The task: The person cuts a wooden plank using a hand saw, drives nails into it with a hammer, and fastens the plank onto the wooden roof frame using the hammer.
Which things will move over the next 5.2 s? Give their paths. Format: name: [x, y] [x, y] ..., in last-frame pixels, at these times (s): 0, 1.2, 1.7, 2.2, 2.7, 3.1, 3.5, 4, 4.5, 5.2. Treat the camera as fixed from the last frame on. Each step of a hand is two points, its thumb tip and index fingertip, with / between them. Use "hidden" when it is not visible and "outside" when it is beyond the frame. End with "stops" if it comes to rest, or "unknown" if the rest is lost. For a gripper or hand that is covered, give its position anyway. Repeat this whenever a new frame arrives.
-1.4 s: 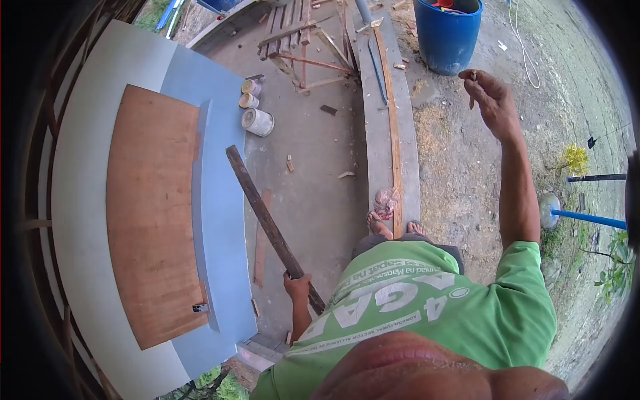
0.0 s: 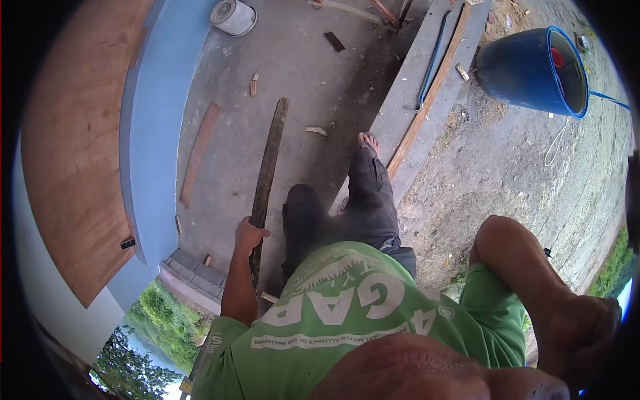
dark wooden plank: [261, 200] [244, 243] [243, 261] [235, 281] [262, 295] [267, 301] [275, 318] [288, 302] [276, 207] [251, 17]
claw hammer with wooden handle: hidden [300, 317] [300, 317] [300, 317] [300, 317] [297, 317] [281, 305] [228, 227] [199, 196] [195, 118]
left hand: [268, 236]/[256, 225] [228, 230]/[225, 229] [230, 272]/[226, 272] [279, 291]/[283, 290] [300, 320]/[305, 325] [297, 317]/[301, 317] [273, 305]/[278, 302] [215, 235]/[217, 229] [198, 209]/[197, 207] [189, 123]/[189, 124]

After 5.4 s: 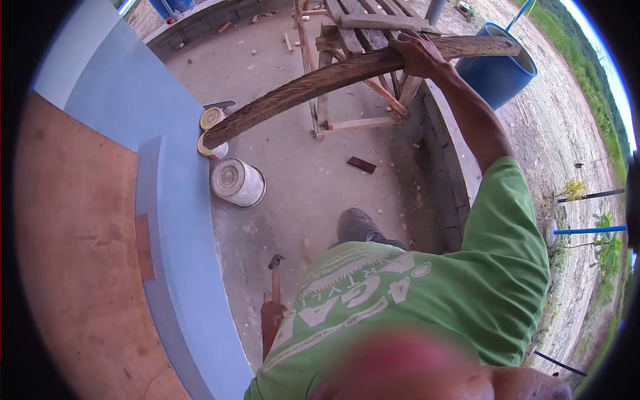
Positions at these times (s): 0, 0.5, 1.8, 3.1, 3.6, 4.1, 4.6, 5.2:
dark wooden plank: [365, 66] [348, 17] [308, 13] [304, 19] [337, 16] [329, 17] [315, 16] [316, 20]
claw hammer with wooden handle: [276, 285] [226, 158] outside outside stops
left hand: [284, 303]/[280, 305] [233, 175]/[229, 176] outside outside outside outside outside outside
right hand: [401, 59]/[390, 47] [379, 7]/outside [319, 7]/[328, 5] [258, 27]/[262, 29] [300, 22]/[302, 25] [299, 20]/[304, 24] stops

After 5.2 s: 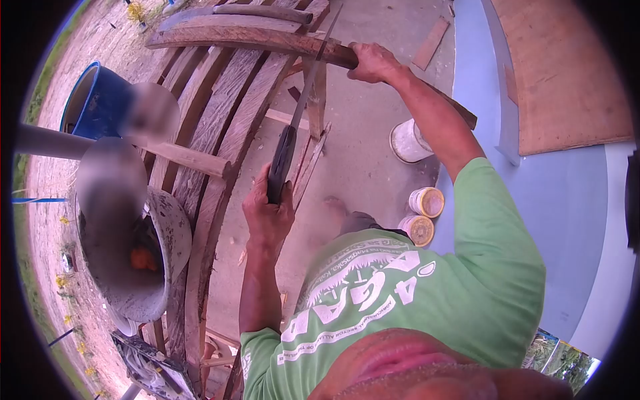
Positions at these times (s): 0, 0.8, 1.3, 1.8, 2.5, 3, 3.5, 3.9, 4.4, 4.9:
hand saw with black handle: [299, 108] [296, 93] [295, 91] [294, 99] [300, 126] [312, 87] [295, 138] [307, 118] [315, 86] [320, 70]
left hand: [282, 183]/[270, 161] [280, 168]/[267, 151] [279, 164]/[270, 147] [281, 172]/[268, 151] [288, 194]/[278, 173] [301, 144]/[291, 130] [281, 222]/[271, 206] [293, 193]/[284, 176] [302, 141]/[294, 126] [311, 121]/[300, 107]
right hand: [351, 73]/[354, 53] [356, 63]/[355, 49] [351, 62]/[351, 51] [336, 49]/[348, 52] [341, 54]/[346, 55] [334, 59]/[342, 50] [351, 66]/[349, 55] [349, 66]/[347, 55] [345, 70]/[342, 60] [350, 67]/[347, 58]

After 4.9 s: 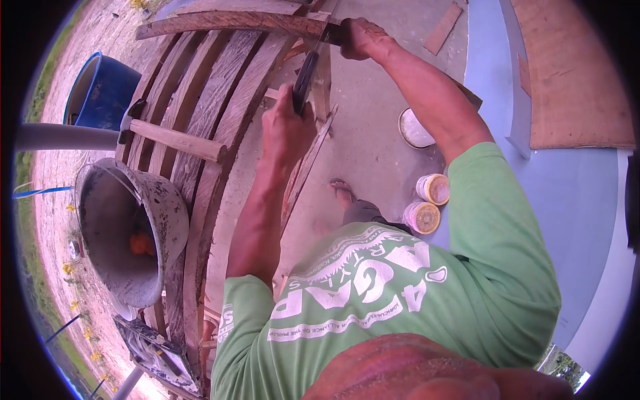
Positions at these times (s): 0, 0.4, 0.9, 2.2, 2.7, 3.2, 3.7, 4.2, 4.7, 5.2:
hand saw with black handle: [317, 50] [313, 46] [313, 52] [293, 120] [294, 111] [292, 112] [289, 130] [290, 124] [295, 120] [301, 92]
left hand: [307, 103]/[296, 89] [304, 96]/[294, 81] [301, 107]/[291, 94] [280, 199]/[271, 184] [282, 190]/[273, 175] [281, 188]/[271, 175] [280, 209]/[270, 194] [280, 203]/[269, 190] [286, 195]/[274, 183] [293, 164]/[281, 154]

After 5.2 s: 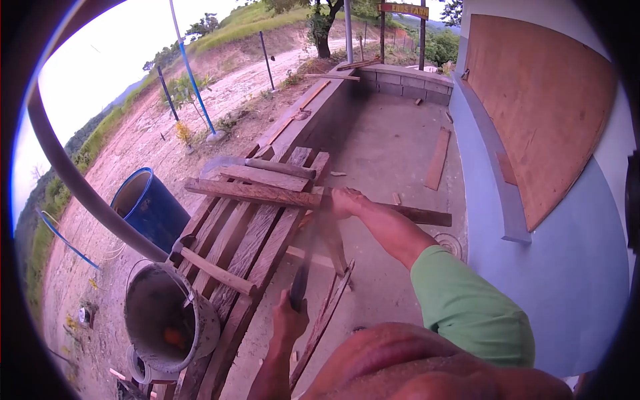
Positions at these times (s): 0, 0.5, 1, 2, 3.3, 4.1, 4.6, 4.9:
hand saw with black handle: [308, 250] [310, 197] [294, 277] [304, 251] [312, 222] [301, 273] [302, 271] [316, 199]
left hand: [303, 300]/[295, 293] [308, 231]/[301, 217] [285, 331]/[278, 324] [297, 299]/[289, 291] [308, 262]/[299, 257] [296, 326]/[288, 318] [297, 322]/[290, 315] [318, 226]/[308, 222]

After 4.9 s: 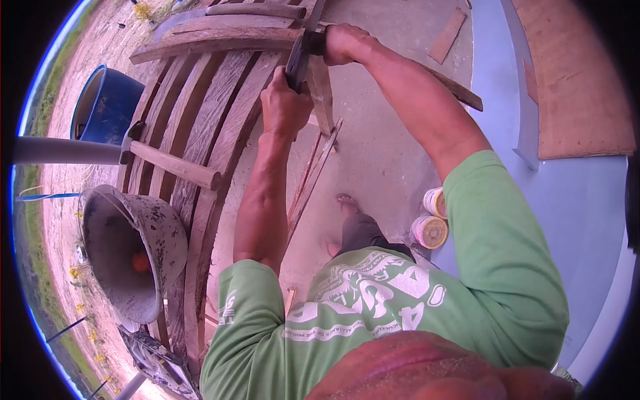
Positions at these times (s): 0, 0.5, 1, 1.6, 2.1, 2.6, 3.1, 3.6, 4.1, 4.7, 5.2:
dark wooden plank: [312, 42] [311, 41] [310, 42] [310, 42] [310, 42] [311, 41] [311, 42] [395, 69] [399, 162] [255, 272] [237, 291]
hand saw with black handle: [305, 42] [302, 50] [300, 54] [299, 51] [300, 52] [302, 51] [303, 47] [310, 62] [293, 264] [332, 331] [347, 330]
left hand: [307, 81]/[292, 75] [301, 88]/[289, 79] [299, 96]/[287, 90] [298, 89]/[285, 82] [299, 94]/[287, 86] [302, 90]/[288, 85] [302, 94]/[290, 86] [307, 95]/[296, 88] [297, 301]/[290, 294] [364, 352]/[359, 353] [373, 342]/[372, 342]
right hand: [338, 57]/[335, 52] [341, 54]/[337, 49] [337, 53]/[335, 48] [336, 56]/[336, 51] [337, 56]/[336, 48] [337, 56]/[337, 49] [337, 53]/[336, 47] [343, 62]/[342, 54] [351, 151]/[361, 137] [266, 283]/[247, 285] [233, 301]/[221, 295]

